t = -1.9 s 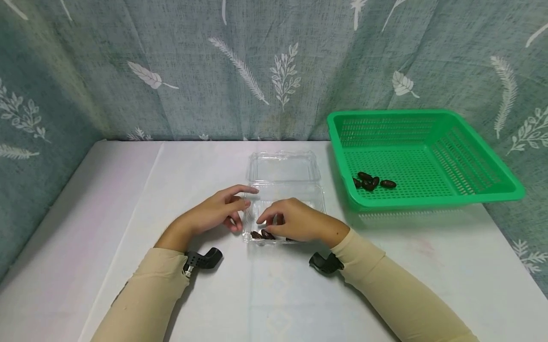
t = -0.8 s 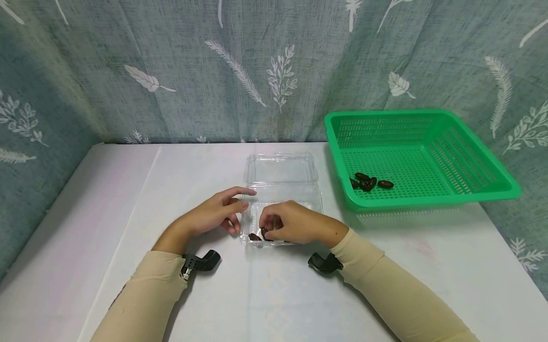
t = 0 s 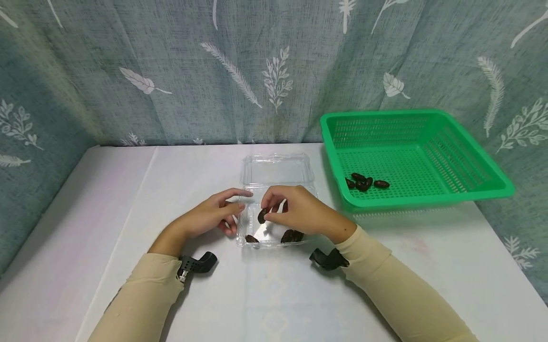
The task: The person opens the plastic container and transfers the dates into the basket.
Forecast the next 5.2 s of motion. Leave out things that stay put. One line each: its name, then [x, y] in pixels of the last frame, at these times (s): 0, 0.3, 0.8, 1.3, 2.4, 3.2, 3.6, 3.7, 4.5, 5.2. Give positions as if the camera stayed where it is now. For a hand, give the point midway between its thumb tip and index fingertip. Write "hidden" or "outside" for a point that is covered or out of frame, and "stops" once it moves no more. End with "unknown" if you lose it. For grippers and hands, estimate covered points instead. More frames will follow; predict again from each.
dark brown date: [262, 217] [263, 210] [270, 195] [277, 184] [314, 157] [359, 160] [358, 165] [357, 167] [356, 176] [355, 176]
right hand: [257, 214] [260, 209] [268, 194] [275, 184] [313, 159] [354, 159] [353, 165] [352, 166] [351, 176] [352, 159]

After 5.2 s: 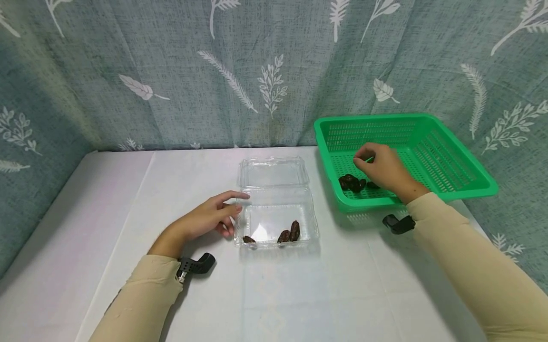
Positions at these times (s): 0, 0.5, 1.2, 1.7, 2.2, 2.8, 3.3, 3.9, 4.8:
dark brown date: [248, 239] [248, 239] [248, 239] [248, 239] [248, 239] [246, 239] [247, 239] [249, 238] [253, 217]
right hand: [345, 161] [311, 166] [261, 203] [242, 224] [241, 235] [241, 240] [242, 242] [244, 241] [247, 218]

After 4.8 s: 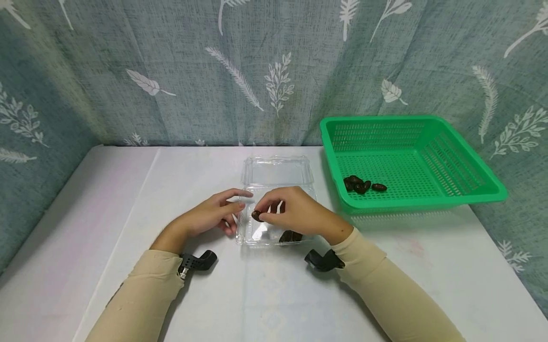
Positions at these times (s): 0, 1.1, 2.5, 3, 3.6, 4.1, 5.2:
dark brown date: [257, 216] [298, 169] [356, 168] [361, 173] stops
right hand: [251, 216] [292, 169] [348, 167] [353, 173] [354, 173] [345, 161] [278, 207]

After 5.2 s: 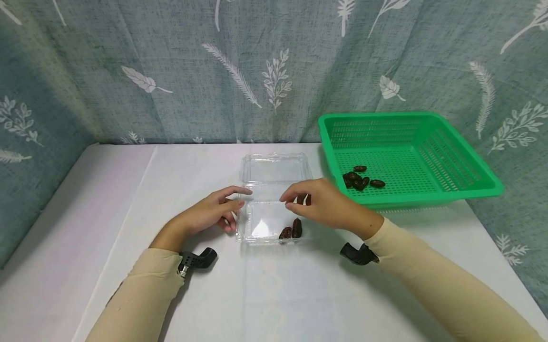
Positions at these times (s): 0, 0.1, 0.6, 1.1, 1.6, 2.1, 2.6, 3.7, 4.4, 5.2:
dark brown date: [285, 233] [285, 233] [285, 233] [285, 233] [283, 232] [279, 230] [279, 226] [305, 191] [336, 160] [348, 161]
right hand: [277, 206] [275, 208] [272, 225] [274, 233] [274, 235] [273, 232] [272, 226] [299, 193] [329, 161] [340, 162]

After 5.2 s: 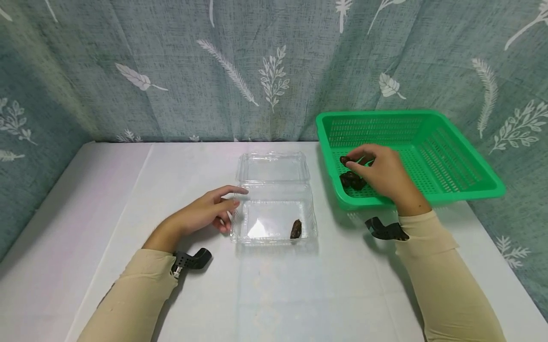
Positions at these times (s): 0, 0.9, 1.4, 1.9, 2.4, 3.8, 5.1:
dark brown date: [346, 161] [343, 175] stops
long dark brown date: [296, 229] [296, 229] [296, 229] [296, 229] [296, 229] [296, 229] [285, 235]
right hand: [338, 162] [332, 180] [334, 185] [330, 165] [299, 181] [279, 220] [283, 232]

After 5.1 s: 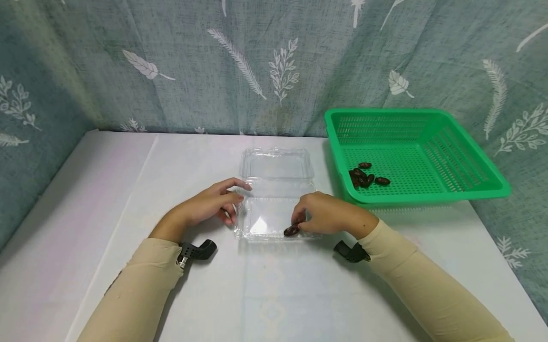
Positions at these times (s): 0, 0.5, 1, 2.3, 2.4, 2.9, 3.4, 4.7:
long dark brown date: [292, 230] [290, 227] [288, 223] [289, 218] [288, 219] [290, 216] [290, 213] hidden
right hand: [290, 227] [289, 226] [287, 222] [287, 218] [287, 219] [288, 217] [290, 215] unknown

